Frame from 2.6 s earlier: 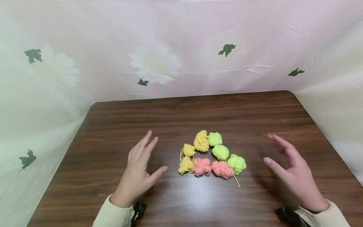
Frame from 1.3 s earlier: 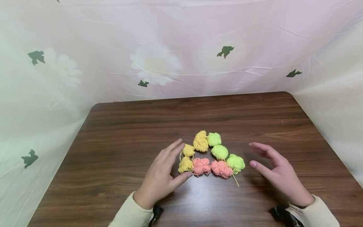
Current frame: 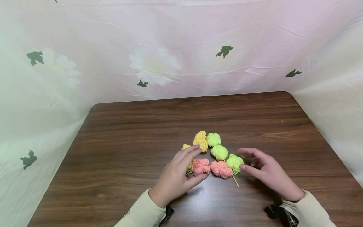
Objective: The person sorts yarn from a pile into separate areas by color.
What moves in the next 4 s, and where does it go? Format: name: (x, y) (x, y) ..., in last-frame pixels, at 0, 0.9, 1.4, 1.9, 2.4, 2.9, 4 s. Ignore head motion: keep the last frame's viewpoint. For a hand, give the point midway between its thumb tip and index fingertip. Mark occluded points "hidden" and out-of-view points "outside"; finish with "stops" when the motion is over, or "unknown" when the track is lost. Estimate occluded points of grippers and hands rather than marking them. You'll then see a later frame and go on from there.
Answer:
light green yarn ball with loose tail: (235, 164) (235, 164) (235, 164) (235, 164) (236, 164) (236, 164) (242, 160)
pink yarn bundle: (221, 169) (221, 169) (221, 169) (223, 171) (225, 172) (227, 176) (226, 178)
left hand: (207, 165) (222, 166) (226, 166) (226, 171) (227, 172) (231, 175) (229, 178)
right hand: (244, 160) (240, 160) (240, 162) (240, 162) (237, 165) (237, 166) (244, 160)

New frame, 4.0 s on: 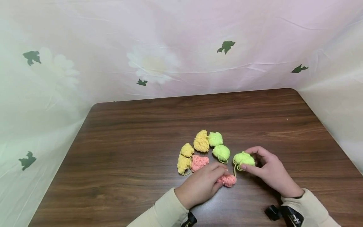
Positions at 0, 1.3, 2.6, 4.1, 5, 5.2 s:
light green yarn ball with loose tail: (244, 161) (253, 143) (264, 130) (274, 130) stops
right hand: (246, 161) (259, 143) (269, 129) (282, 125) (287, 124) (280, 125)

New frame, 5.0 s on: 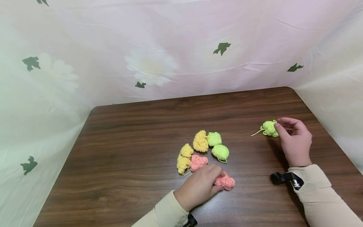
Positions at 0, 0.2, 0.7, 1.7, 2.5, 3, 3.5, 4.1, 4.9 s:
right hand: (283, 122) (277, 124) (258, 131) (233, 145) (228, 150) (227, 152) (225, 154) (226, 153) (229, 151)

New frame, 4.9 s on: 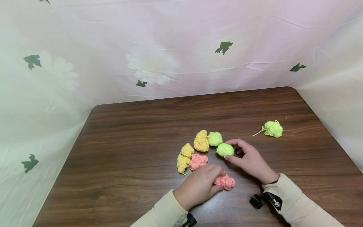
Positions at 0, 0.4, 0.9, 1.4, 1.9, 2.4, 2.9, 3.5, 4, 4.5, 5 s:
oval light green yarn ball: (225, 150) (228, 150) (231, 150) (234, 150) (238, 150) (245, 148) (249, 144) (253, 142) (257, 141) (262, 140) (266, 140)
right hand: (230, 151) (233, 151) (237, 151) (239, 150) (242, 149) (250, 147) (256, 145) (259, 143) (264, 142) (270, 140) (274, 140)

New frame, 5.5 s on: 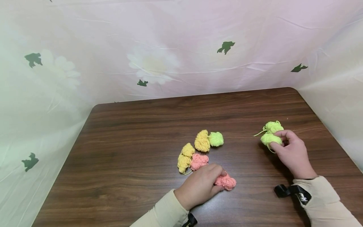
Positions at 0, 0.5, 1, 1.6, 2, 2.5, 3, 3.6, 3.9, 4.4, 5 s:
oval light green yarn ball: (271, 139) (275, 139) (278, 139) stops
right hand: (279, 140) (283, 140) (286, 138) (289, 139) (288, 140) (287, 139) (287, 138) (297, 134) (296, 134) (277, 138) (264, 142)

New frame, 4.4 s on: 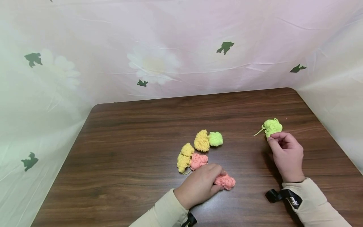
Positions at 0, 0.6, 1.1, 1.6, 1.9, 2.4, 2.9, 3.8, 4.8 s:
right hand: (276, 138) (263, 142) (261, 142) (261, 142) (261, 143) (260, 143) (255, 143) (232, 138) (220, 139)

